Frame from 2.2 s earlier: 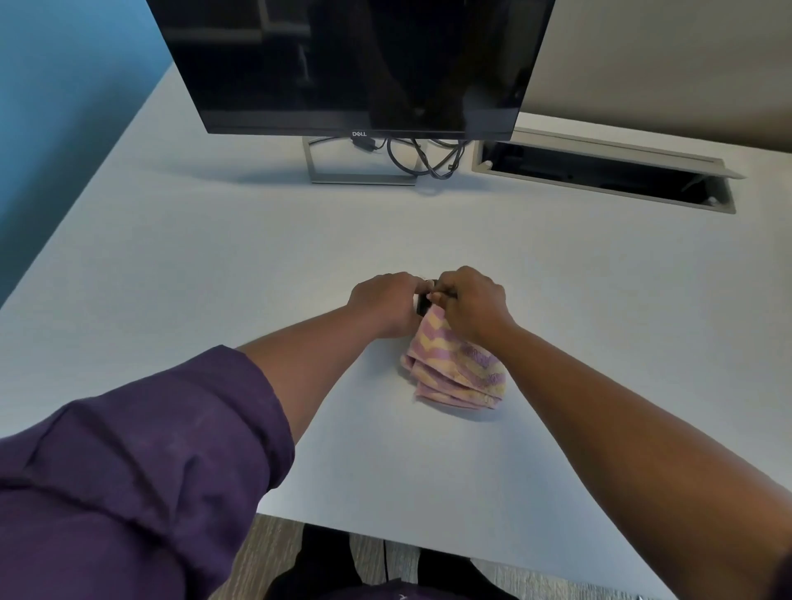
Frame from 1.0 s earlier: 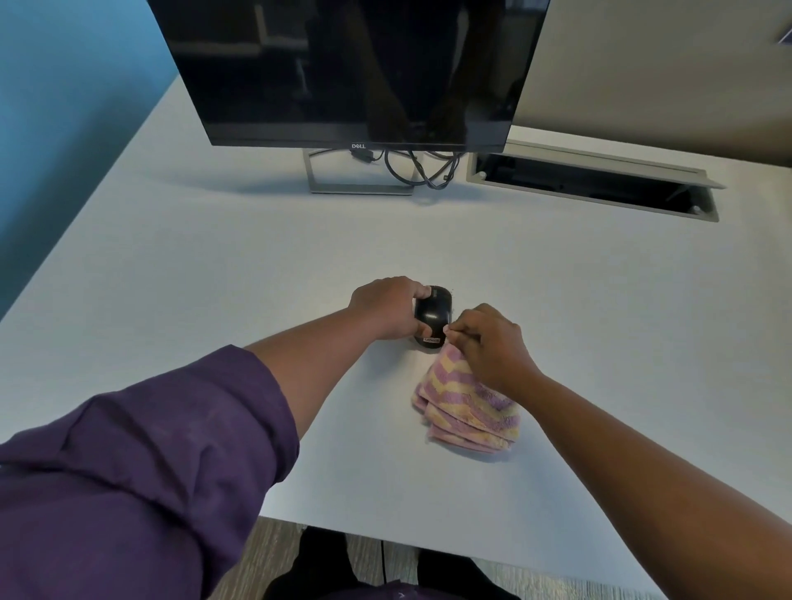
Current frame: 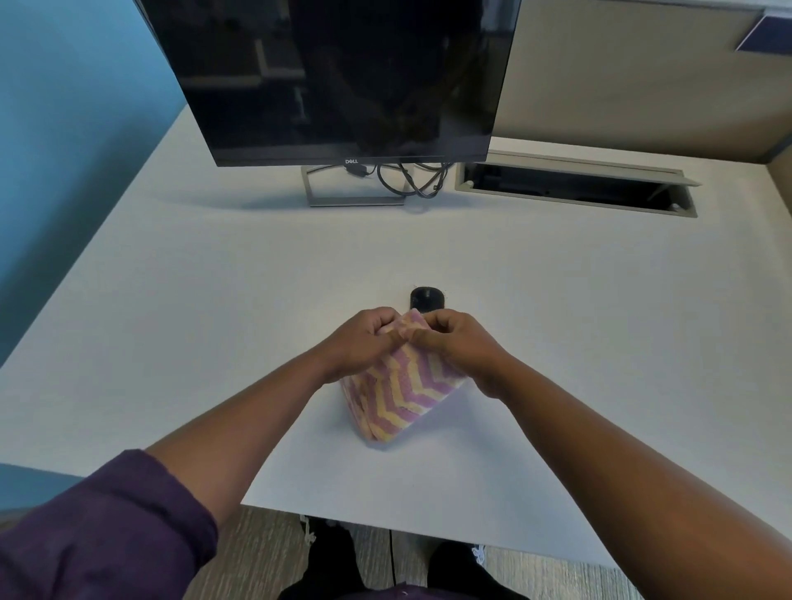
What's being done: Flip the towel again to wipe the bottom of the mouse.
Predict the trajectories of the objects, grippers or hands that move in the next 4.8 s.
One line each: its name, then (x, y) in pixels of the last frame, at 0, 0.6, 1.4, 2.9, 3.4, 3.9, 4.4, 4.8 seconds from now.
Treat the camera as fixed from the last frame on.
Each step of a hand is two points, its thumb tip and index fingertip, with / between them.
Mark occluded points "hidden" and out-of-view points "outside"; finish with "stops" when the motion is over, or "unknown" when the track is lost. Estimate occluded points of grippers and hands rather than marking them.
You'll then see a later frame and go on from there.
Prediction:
pink and yellow zigzag towel: (398, 381) (379, 379) (362, 352) (362, 324) (358, 324) (358, 321) stops
left hand: (411, 324)/(395, 342) (395, 337)/(384, 336) (382, 320)/(373, 311) (412, 295)/(416, 286) (406, 303)/(416, 302) (403, 301)/(414, 302) (404, 303)/(415, 306) (406, 294)/(415, 299)
right hand: (405, 325)/(409, 332) (398, 333)/(402, 326) (438, 318)/(437, 297) (432, 323)/(436, 302) stops

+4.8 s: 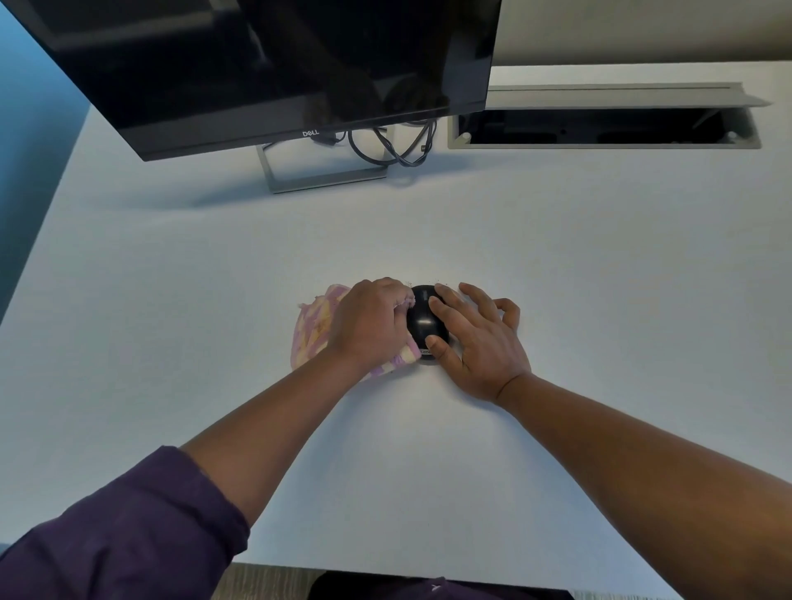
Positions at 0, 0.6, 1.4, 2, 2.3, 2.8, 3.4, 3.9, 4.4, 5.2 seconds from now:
pink and yellow zigzag towel: (344, 336) (343, 354) (364, 368) (365, 384) (359, 392) (352, 412) (348, 410) (356, 376) (355, 377) (379, 389)
left hand: (399, 301)/(410, 305) (401, 323)/(412, 327) (403, 316)/(392, 314) (398, 338)/(401, 305) (390, 334)/(387, 333) (407, 407)/(381, 360) (378, 351)/(390, 350) (401, 329)/(409, 313) (403, 339)/(418, 322) (417, 318)/(418, 313)

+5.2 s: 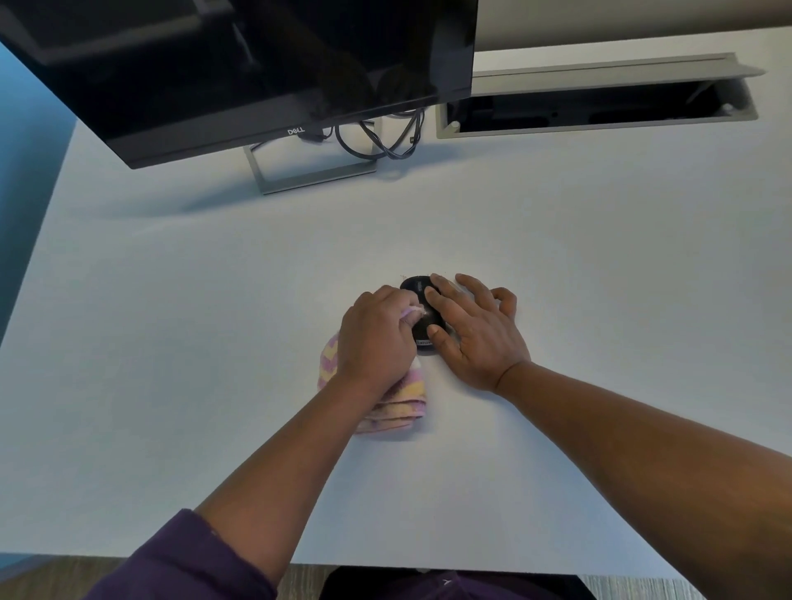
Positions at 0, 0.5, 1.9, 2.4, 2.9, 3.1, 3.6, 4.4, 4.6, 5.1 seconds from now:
pink and yellow zigzag towel: (377, 384) (362, 371) (375, 367) (373, 380) (369, 391) (368, 386) (355, 363) (366, 375) (366, 375) (376, 376)
left hand: (412, 311)/(414, 306) (416, 321)/(423, 323) (398, 290)/(399, 281) (399, 309)/(410, 306) (414, 323)/(418, 321) (412, 323)/(416, 321) (407, 308)/(411, 309) (408, 311)/(413, 311) (408, 313)/(414, 314) (419, 308)/(423, 304)
right hand: (436, 321)/(434, 291) (436, 326)/(433, 294) (426, 335)/(432, 294) stops

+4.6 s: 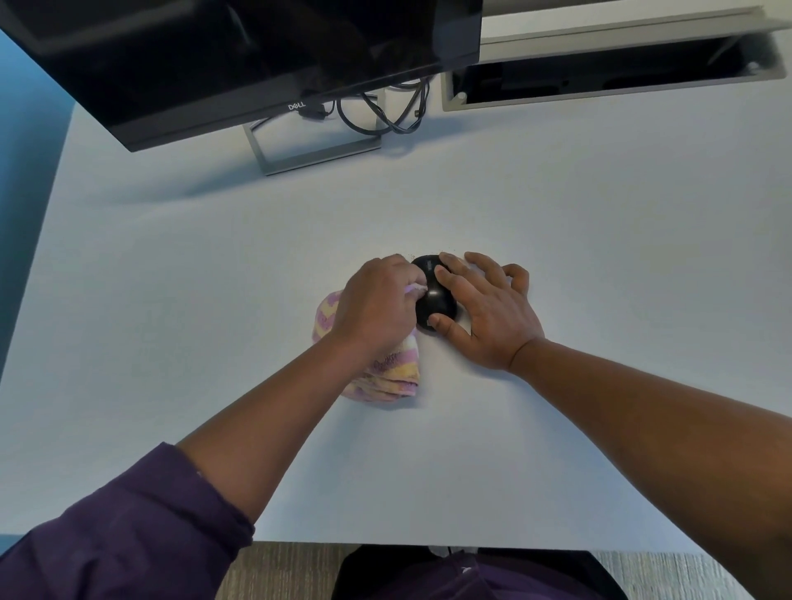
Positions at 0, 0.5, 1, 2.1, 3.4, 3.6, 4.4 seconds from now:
pink and yellow zigzag towel: (376, 355) (386, 356) (393, 358) (393, 379) (380, 293) (382, 291) (388, 371)
left hand: (418, 291)/(423, 293) (428, 286)/(432, 282) (431, 284)/(434, 279) (420, 305)/(430, 295) (426, 259)/(443, 257) (424, 258)/(442, 262) (405, 292)/(415, 296)

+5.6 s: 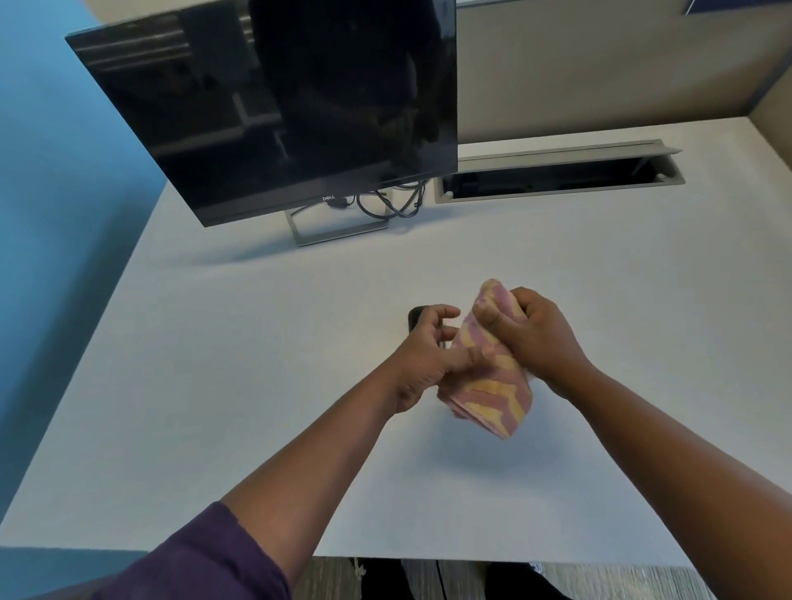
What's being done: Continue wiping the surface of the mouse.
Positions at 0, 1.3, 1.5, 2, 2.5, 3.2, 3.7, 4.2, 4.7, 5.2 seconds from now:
pink and yellow zigzag towel: (491, 365) (525, 386) (524, 382) (497, 378) (481, 375) (486, 347) (486, 353) (498, 387) (491, 376) (485, 373)
left hand: (487, 349)/(462, 317) (504, 380)/(501, 389) (459, 356)/(446, 349) (430, 331)/(417, 317) (433, 331)/(422, 310) (432, 331)/(422, 317) (431, 330)/(425, 318) (431, 329)/(422, 315) stops
right hand: (477, 303)/(493, 321) (526, 337)/(480, 334) (513, 339)/(494, 329) (464, 349)/(456, 322) (438, 333)/(429, 327) (436, 316)/(426, 323) (436, 321)/(428, 326) (445, 359)/(432, 352) (440, 372)/(434, 348) (432, 377)/(414, 359)

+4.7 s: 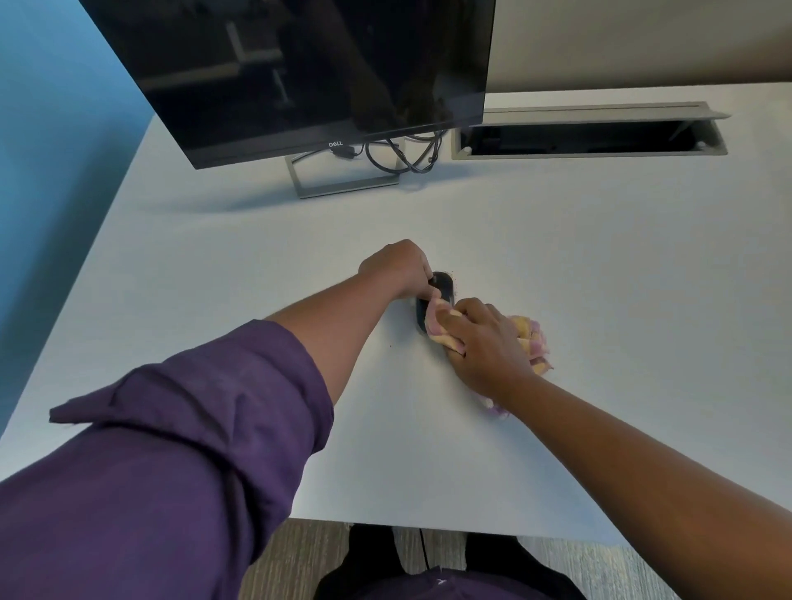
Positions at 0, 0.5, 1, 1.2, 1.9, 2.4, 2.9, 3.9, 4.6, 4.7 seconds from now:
pink and yellow zigzag towel: (501, 350) (495, 347) (524, 356) (497, 348) (516, 359) (512, 368) (504, 356) (503, 341) (510, 367) (510, 366)
right hand: (448, 343)/(443, 318) (439, 348)/(421, 328) (472, 347)/(460, 319) (441, 348)/(428, 319) (469, 332)/(455, 309) (466, 345)/(454, 322) (462, 310)/(453, 297) (460, 300)/(456, 307) (448, 357)/(437, 350) (447, 354)/(433, 342)

